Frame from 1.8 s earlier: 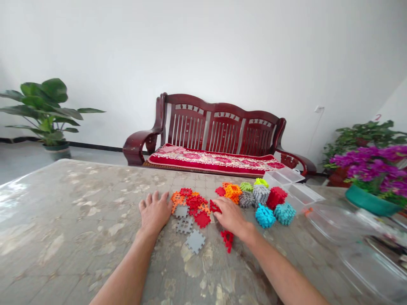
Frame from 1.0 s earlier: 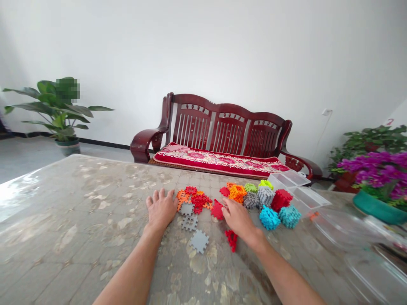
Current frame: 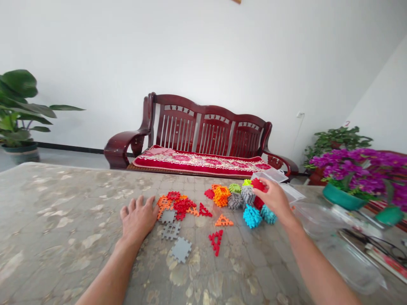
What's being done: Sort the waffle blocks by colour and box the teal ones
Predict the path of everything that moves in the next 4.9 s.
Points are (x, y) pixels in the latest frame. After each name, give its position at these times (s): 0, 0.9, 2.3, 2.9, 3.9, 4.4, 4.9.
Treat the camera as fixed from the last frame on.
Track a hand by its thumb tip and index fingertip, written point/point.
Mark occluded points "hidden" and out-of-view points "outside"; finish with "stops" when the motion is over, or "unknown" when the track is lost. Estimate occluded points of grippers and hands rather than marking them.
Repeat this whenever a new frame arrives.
solid red square waffle block: (258, 185) (264, 191) (264, 191) (264, 191) hidden hidden hidden
solid red square waffle block: (209, 194) (209, 194) hidden (195, 200) (262, 188) stops
right hand: (253, 187)/(256, 179) (216, 204)/(211, 200) (195, 198)/(193, 195) (199, 203)/(197, 197) (260, 182)/(260, 174) (214, 184)/(217, 181) (211, 193)/(212, 188)

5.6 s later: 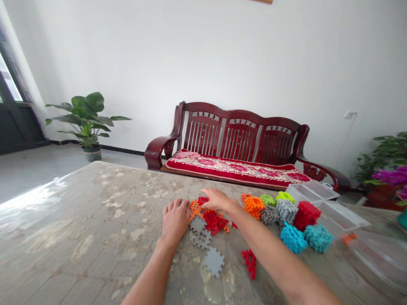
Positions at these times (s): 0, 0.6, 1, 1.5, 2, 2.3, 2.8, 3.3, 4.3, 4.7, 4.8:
perforated red square waffle block: (203, 201) (223, 197) (310, 196) (311, 206) stops
red triangle waffle block: (250, 262) (250, 262) (250, 262) (250, 262) (250, 262) (249, 262) (254, 278) stops
red triangle waffle block: (238, 223) (238, 223) (238, 223) (238, 223) (238, 223) (238, 223) (238, 223) (238, 223) (251, 231) stops
orange square frame waffle block: hidden hidden (215, 209) (215, 209) (215, 209) (215, 209) (215, 209) (215, 209) (237, 224) (240, 227) (242, 228)
left hand: (186, 209)/(188, 203) (187, 209)/(189, 202) (187, 208)/(190, 201) (191, 209)/(193, 203) (194, 213)/(195, 204) (198, 219)/(198, 208) (211, 234)/(211, 221) (212, 227)/(212, 214) (226, 224)/(226, 218) stops
right hand: (204, 208)/(201, 193) (223, 205)/(223, 189) (304, 198)/(314, 192) (260, 230)/(253, 221) (247, 239)/(243, 230) (248, 237)/(245, 223) (255, 233)/(250, 228) (258, 234)/(250, 226) (260, 238)/(251, 230) (261, 239)/(252, 229) (261, 238)/(254, 227)

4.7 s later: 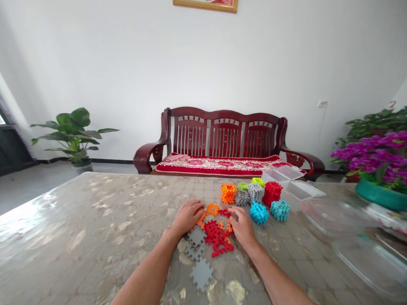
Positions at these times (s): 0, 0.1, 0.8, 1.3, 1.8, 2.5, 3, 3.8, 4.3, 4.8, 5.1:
solid grey square waffle block: (197, 236) (197, 236) (197, 235) hidden hidden (195, 226) (196, 221) (197, 215) (213, 211) (213, 211) (218, 205)
solid grey square waffle block: (202, 274) (202, 274) (202, 274) (207, 255) (204, 237) stops
grey lattice waffle block: (195, 250) (195, 250) (195, 250) (198, 244) (196, 232) (191, 226) stops
red triangle waffle block: (222, 248) (222, 248) (222, 247) (220, 238) (216, 226) hidden hidden hidden (215, 225) stops
red triangle waffle block: (225, 213) (225, 213) (222, 217) (217, 213) (217, 206) stops
red open square waffle block: (212, 230) (212, 230) (212, 230) (210, 225) (204, 211) stops
orange square frame waffle block: (212, 209) (213, 209) (205, 202) stops
left hand: (201, 211)/(204, 207) (200, 210)/(204, 207) (199, 258)/(206, 211) (207, 276)/(208, 226) (196, 224)/(198, 211) (178, 209)/(175, 200) stops
right hand: (233, 218)/(227, 211) (233, 217)/(228, 210) (230, 214)/(225, 211) (225, 218)/(221, 212) (224, 220)/(219, 214) (199, 234)/(197, 216) (194, 230)/(189, 226) (203, 220)/(197, 217) (219, 209)/(218, 204) (214, 216)/(216, 205) (219, 210)/(221, 202)

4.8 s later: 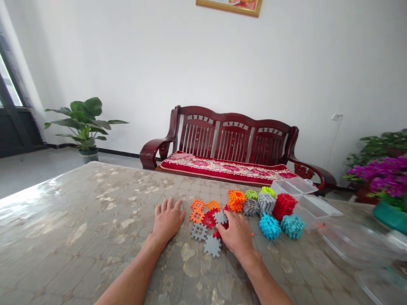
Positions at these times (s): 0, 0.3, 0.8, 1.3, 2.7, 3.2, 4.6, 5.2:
solid grey square waffle block: (221, 218) (226, 212) (255, 204) (253, 205) stops
red open square waffle block: (211, 219) (211, 219) (211, 219) (211, 219) (213, 216) (222, 212) (226, 213) (227, 213)
right hand: (221, 224)/(224, 212) (227, 217)/(229, 209) (256, 208)/(261, 202) (253, 210)/(257, 204) (215, 223)/(214, 214) (225, 216)/(222, 211) (227, 218)/(230, 212) (231, 219)/(232, 213)

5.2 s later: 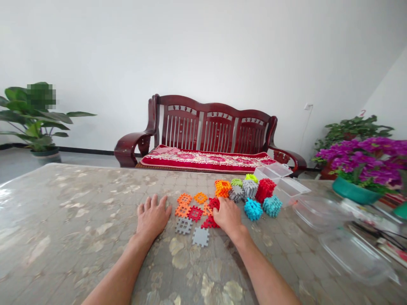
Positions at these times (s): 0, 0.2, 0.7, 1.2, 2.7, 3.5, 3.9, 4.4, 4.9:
red open square waffle block: (214, 203) (214, 203) (214, 204) (250, 180) (268, 182) stops
red open square waffle block: (195, 213) (195, 213) (195, 213) (195, 213) (195, 213) (195, 213) (191, 210) (190, 205) (209, 199)
right hand: (218, 208)/(219, 202) (218, 209)/(218, 204) (218, 209)/(216, 201) (251, 187)/(253, 177) (213, 221)/(208, 214) (211, 217)/(204, 209) (192, 218)/(192, 208) (195, 211)/(194, 211) (215, 195)/(209, 191)

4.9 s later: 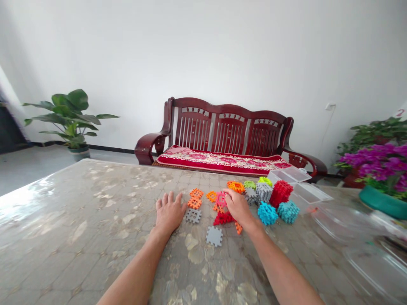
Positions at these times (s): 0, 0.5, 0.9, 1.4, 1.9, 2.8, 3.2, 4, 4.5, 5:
orange triangle waffle block: (238, 228) (238, 228) (238, 228) (238, 228) (238, 228) (227, 219) (227, 220) (234, 217) (232, 217) (229, 219)
red open square waffle block: (222, 199) (228, 204) (227, 204) (242, 191) (286, 184) stops
right hand: (228, 196)/(221, 191) (230, 205)/(230, 200) (227, 208)/(231, 204) (243, 195)/(245, 186) (286, 184)/(293, 178) (227, 221)/(223, 212) (231, 218)/(227, 211) (234, 220)/(227, 213) (233, 216)/(228, 215) (233, 217)/(228, 214)

